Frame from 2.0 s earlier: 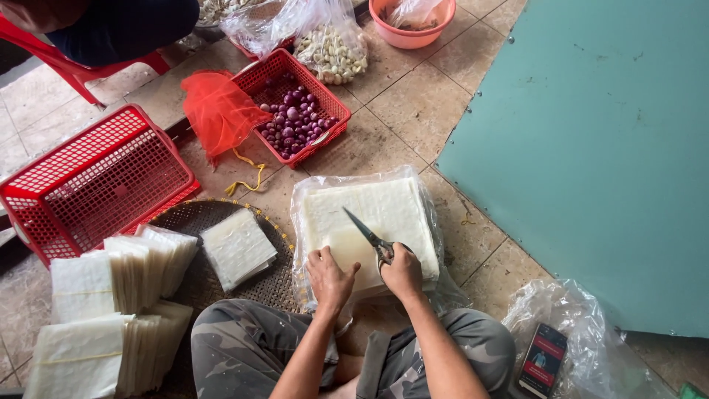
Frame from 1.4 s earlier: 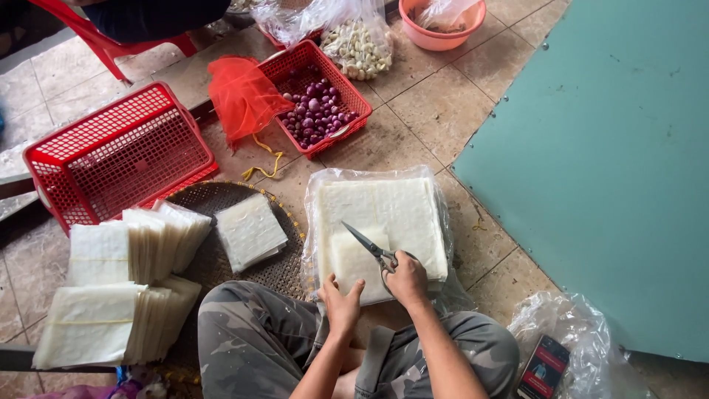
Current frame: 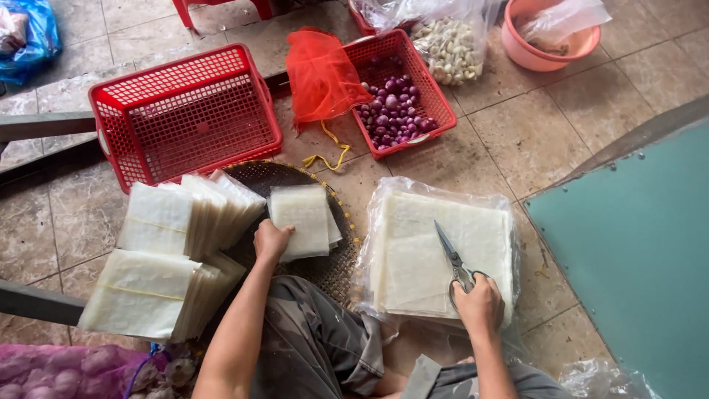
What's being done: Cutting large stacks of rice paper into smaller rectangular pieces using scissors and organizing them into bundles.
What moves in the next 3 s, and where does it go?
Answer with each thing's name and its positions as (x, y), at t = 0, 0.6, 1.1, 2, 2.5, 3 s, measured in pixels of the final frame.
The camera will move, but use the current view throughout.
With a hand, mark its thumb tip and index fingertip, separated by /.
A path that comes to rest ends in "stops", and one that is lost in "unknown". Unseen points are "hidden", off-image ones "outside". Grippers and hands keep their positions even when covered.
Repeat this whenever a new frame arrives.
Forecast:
metal scissors: (460, 269) (476, 267) stops
small stack of cut rice paper: (299, 222) (304, 223) (310, 227) (317, 345) outside outside
small pile of cut rice paper: (331, 228) (298, 225) (303, 226) hidden hidden hidden
single translucent rice paper piece: hidden hidden hidden hidden (453, 302) (476, 338)
left hand: (292, 229)/(278, 231) (297, 219)/(274, 233) (311, 226)/(294, 224) (297, 357)/(300, 327) outside/(342, 392) outside
right hand: (457, 286)/(473, 278) (312, 232)/(338, 209) (317, 228)/(338, 213) (416, 293)/(419, 290) (474, 310)/(472, 304) (519, 373)/(511, 361)

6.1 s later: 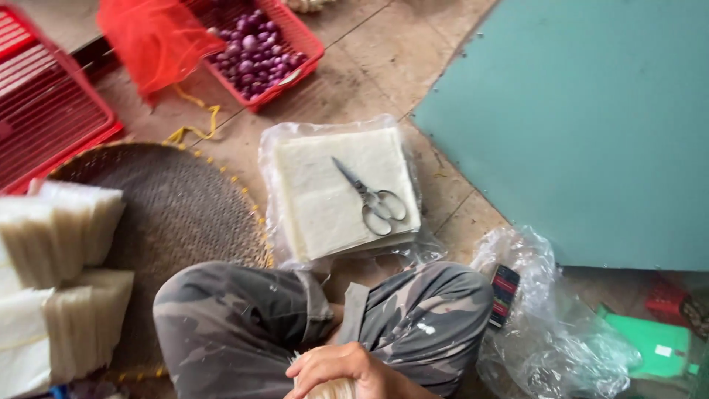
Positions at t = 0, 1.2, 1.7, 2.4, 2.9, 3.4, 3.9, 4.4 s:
small stack of cut rice paper: (330, 389) hidden hidden (316, 362) (308, 363) (307, 365) (304, 359) (318, 367)
yellow rubber band: (440, 170) (448, 172) (366, 290) hidden hidden (324, 355) (331, 345) (304, 324)
right hand: outside/(302, 396) (444, 176)/(444, 178) (374, 299)/(372, 291) (349, 351)/(332, 329) (320, 374)/(314, 371) (342, 336)/(344, 338) (348, 329)/(346, 312) (349, 332)/(325, 301)

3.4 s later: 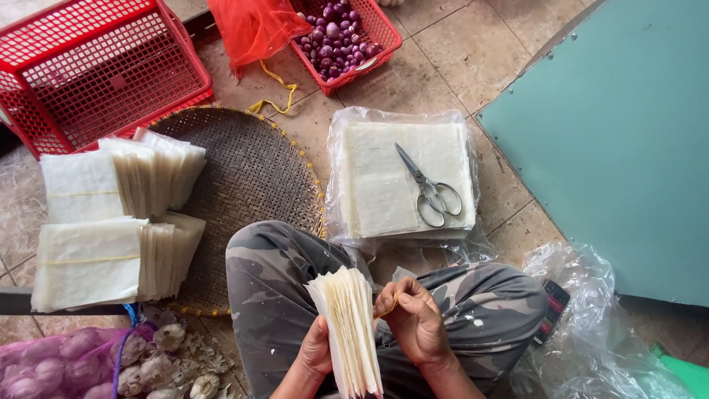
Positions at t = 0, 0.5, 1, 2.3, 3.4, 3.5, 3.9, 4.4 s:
small stack of cut rice paper: (348, 330) (346, 324) (360, 332) (358, 301) (363, 338) (355, 341) (355, 332) (234, 159)
yellow rubber band: (387, 307) (390, 303) (371, 277) hidden (364, 316) (359, 326) (353, 309) (237, 161)
left hand: (327, 320)/(351, 308) (326, 317)/(349, 305) (336, 326)/(356, 307) (350, 295)/(346, 289) (359, 356)/(342, 308) (349, 349)/(328, 302) (346, 326)/(328, 298) (201, 152)/(201, 158)
right hand: (400, 298)/(402, 300) (404, 295)/(405, 280) (409, 295)/(387, 266) (391, 388)/(385, 337) (372, 337)/(390, 291) (367, 346)/(384, 297) (365, 345)/(385, 289) (412, 274)/(416, 252)

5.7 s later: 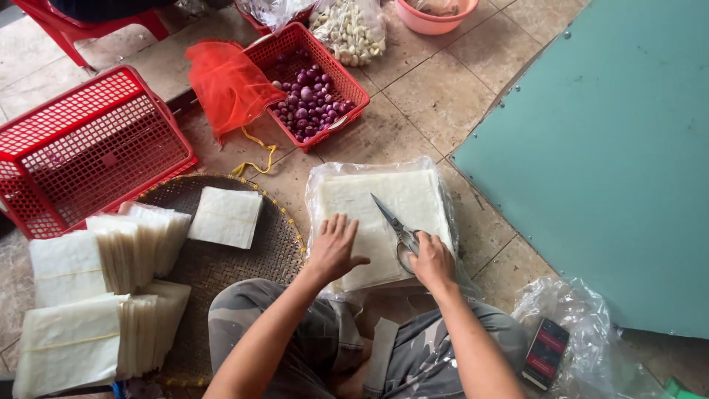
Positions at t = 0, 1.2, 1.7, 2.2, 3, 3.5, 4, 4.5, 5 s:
metal scissors: (402, 233) (409, 233) (409, 233) (409, 233) (409, 233) (409, 233) (409, 233) (413, 225) (427, 221)
single translucent rice paper piece: hidden (313, 197) (252, 184) (245, 205) (230, 222) hidden hidden hidden hidden
yellow rubber band: (227, 218) (230, 210) (229, 214) (213, 209) (225, 205) (233, 215) stops
left hand: (365, 262)/(355, 222) (237, 213)/(238, 208) (227, 221)/(228, 219) (204, 210)/(204, 215) (229, 208)/(227, 211) (211, 231)/(207, 253) (221, 240)/(211, 240) (353, 249)/(330, 232) (357, 241)/(343, 233)
right hand: (410, 256)/(418, 239) (331, 201)/(332, 200) (267, 184)/(268, 183) (262, 202)/(260, 200) (242, 216)/(243, 204) (233, 209)/(239, 191) (286, 196)/(285, 183) (417, 258)/(427, 242) (423, 248)/(433, 233)

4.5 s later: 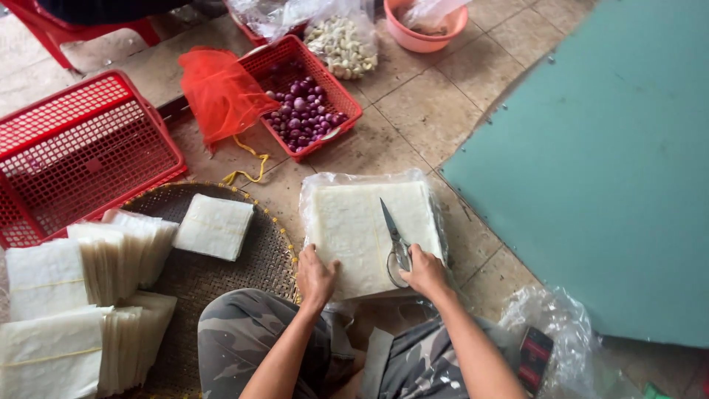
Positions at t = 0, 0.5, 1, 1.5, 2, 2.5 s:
metal scissors: (398, 243) (412, 240) (467, 256) (482, 281) stops
stack of large rice paper sheets: (374, 237) (377, 240) (358, 262) (356, 272) (345, 288) (321, 239)
yellow rubber band: (369, 235) (369, 235) (361, 260) (369, 261) (416, 196) (457, 242)
left hand: (337, 265)/(315, 247) (342, 257)/(328, 249) (319, 268)/(310, 261) (317, 288)/(318, 272) (303, 326)/(300, 303) (280, 272)/(278, 258)
right hand: (401, 276)/(411, 260) (407, 266)/(417, 250) (468, 276)/(476, 265) (401, 246)/(401, 237) (422, 189)/(422, 189) (460, 246)/(455, 250)

